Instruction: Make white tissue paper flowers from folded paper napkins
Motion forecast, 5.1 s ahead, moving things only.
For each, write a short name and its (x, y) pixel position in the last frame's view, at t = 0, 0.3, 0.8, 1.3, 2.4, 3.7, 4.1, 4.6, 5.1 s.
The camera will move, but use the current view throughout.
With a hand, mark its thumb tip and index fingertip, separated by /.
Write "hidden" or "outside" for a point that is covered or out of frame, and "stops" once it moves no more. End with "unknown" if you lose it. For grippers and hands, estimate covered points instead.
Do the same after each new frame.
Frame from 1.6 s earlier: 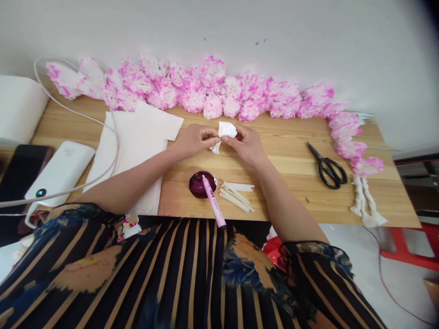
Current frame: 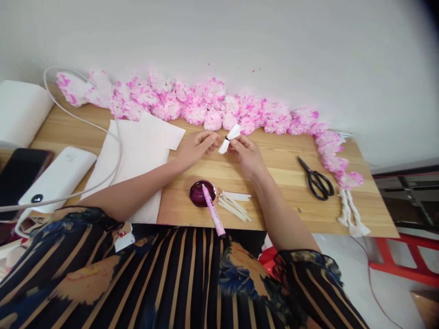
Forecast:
white pleated tissue bow with black tie: (228, 139) (225, 143) (223, 142) (224, 143) (220, 145) (220, 145) (224, 140) (222, 144) (221, 143)
left hand: (218, 136)/(220, 142) (227, 147)/(222, 146) (222, 147)/(215, 145) (228, 149)/(221, 141) (219, 150)/(220, 133) (219, 152)/(222, 134) (226, 145)/(221, 126) (224, 144)/(222, 135) (225, 145)/(218, 142)
right hand: (230, 139)/(228, 144) (226, 144)/(223, 142) (223, 143)/(224, 143) (227, 140)/(227, 146) (222, 146)/(221, 147) (223, 144)/(221, 149) (227, 141)/(226, 147) (223, 145)/(223, 147) (218, 149)/(221, 147)

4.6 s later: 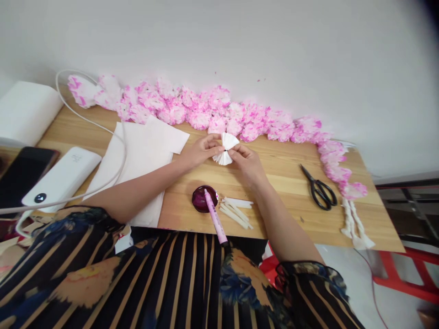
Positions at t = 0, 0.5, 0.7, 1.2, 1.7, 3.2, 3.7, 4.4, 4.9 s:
left hand: (228, 150)/(225, 141) (229, 151)/(221, 147) (227, 146)/(224, 145) (223, 143)/(222, 140) (228, 150)/(222, 149) (224, 153)/(222, 137) (216, 147)/(216, 132) (220, 144)/(218, 137) (219, 151)/(227, 145)
right hand: (227, 150)/(227, 152) (221, 155)/(224, 152) (222, 155)/(224, 151) (228, 151)/(229, 154) (229, 149)/(229, 149) (234, 144)/(230, 138) (224, 156)/(221, 146) (224, 155)/(226, 142) (233, 147)/(233, 134)

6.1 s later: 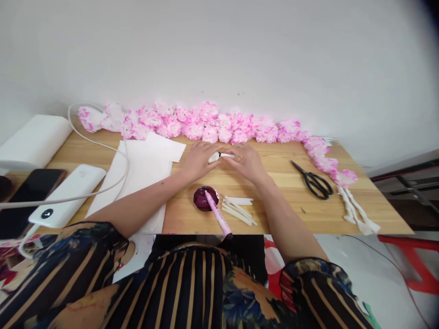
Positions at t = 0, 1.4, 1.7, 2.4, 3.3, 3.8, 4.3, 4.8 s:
left hand: (221, 161)/(222, 148) (217, 155)/(215, 159) (215, 154)/(214, 157) (215, 157)/(215, 159) (216, 158)/(213, 163) (220, 159)/(215, 163) (217, 153)/(216, 157) (217, 154)/(219, 156)

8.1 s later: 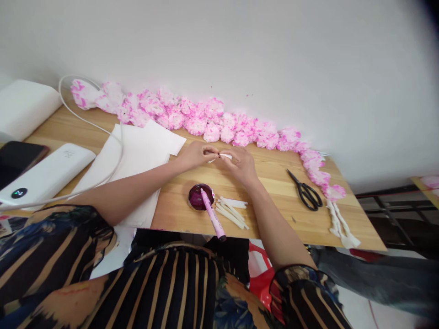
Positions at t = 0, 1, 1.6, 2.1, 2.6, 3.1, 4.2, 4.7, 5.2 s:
white pleated tissue bow with black tie: (219, 156) (223, 153) (223, 150) (227, 151) (220, 146) (219, 154) (214, 150) stops
left hand: (217, 156)/(218, 156) (221, 153)/(220, 155) (224, 153)/(218, 150) (224, 149)/(220, 153) (222, 153)/(216, 148) (224, 153)/(217, 149) (215, 145)/(209, 145) stops
right hand: (221, 155)/(217, 155) (222, 152)/(222, 159) (221, 153)/(222, 153) (230, 145)/(228, 154) (231, 144)/(225, 144) (222, 152)/(221, 153) unknown

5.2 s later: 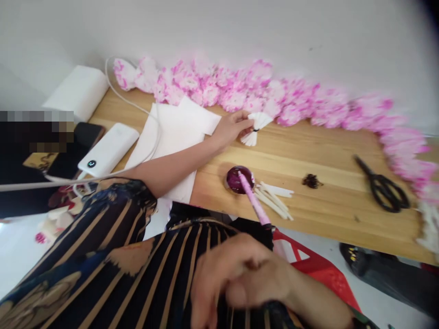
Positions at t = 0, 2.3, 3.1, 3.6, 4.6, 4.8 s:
left hand: (252, 120)/(247, 122) (252, 122)/(248, 124) (256, 124)/(249, 124) (257, 123)/(249, 123) (259, 134)/(258, 128) (256, 133)/(258, 130)
right hand: (231, 274)/(174, 265) (347, 224)/(364, 212) (381, 231)/(334, 249) unknown

